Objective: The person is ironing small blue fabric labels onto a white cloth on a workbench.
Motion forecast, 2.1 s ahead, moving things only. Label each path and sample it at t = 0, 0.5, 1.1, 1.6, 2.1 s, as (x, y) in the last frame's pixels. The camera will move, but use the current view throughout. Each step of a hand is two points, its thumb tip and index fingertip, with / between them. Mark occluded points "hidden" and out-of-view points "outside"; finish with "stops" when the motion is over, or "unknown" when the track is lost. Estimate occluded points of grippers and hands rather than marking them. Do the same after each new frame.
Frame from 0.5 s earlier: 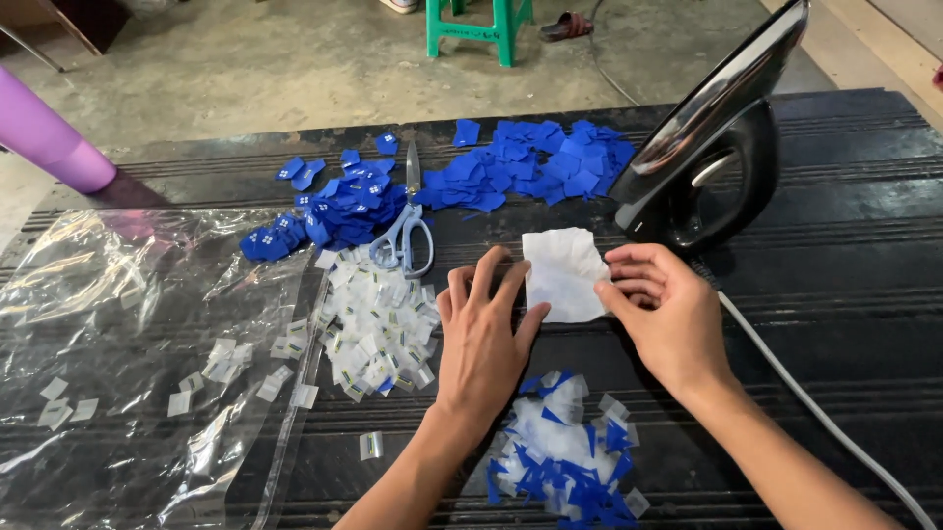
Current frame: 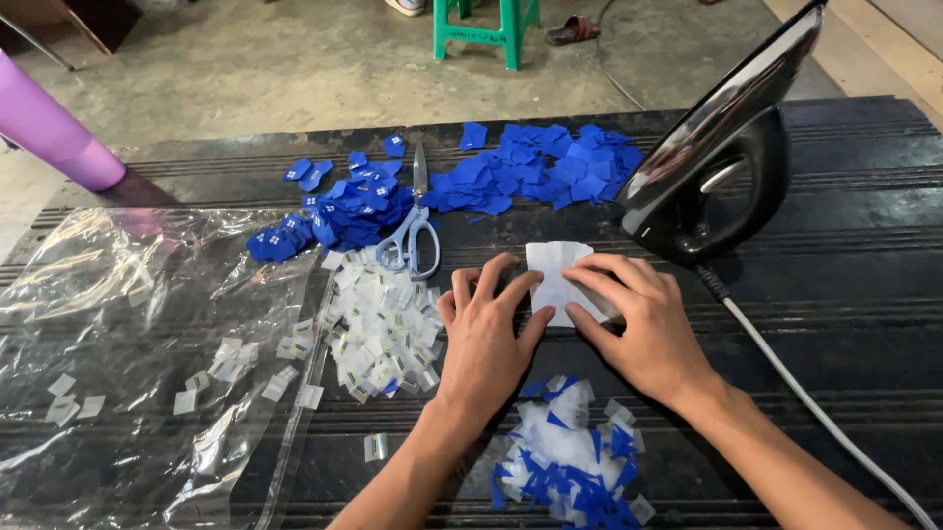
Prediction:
black and chrome clothes iron: (718, 158) (718, 158) (718, 158) (716, 154) (704, 197)
right hand: (569, 307)/(566, 281) (566, 307)/(568, 280) (609, 274)/(610, 253) (744, 182)/(750, 197) (731, 132)/(752, 194)

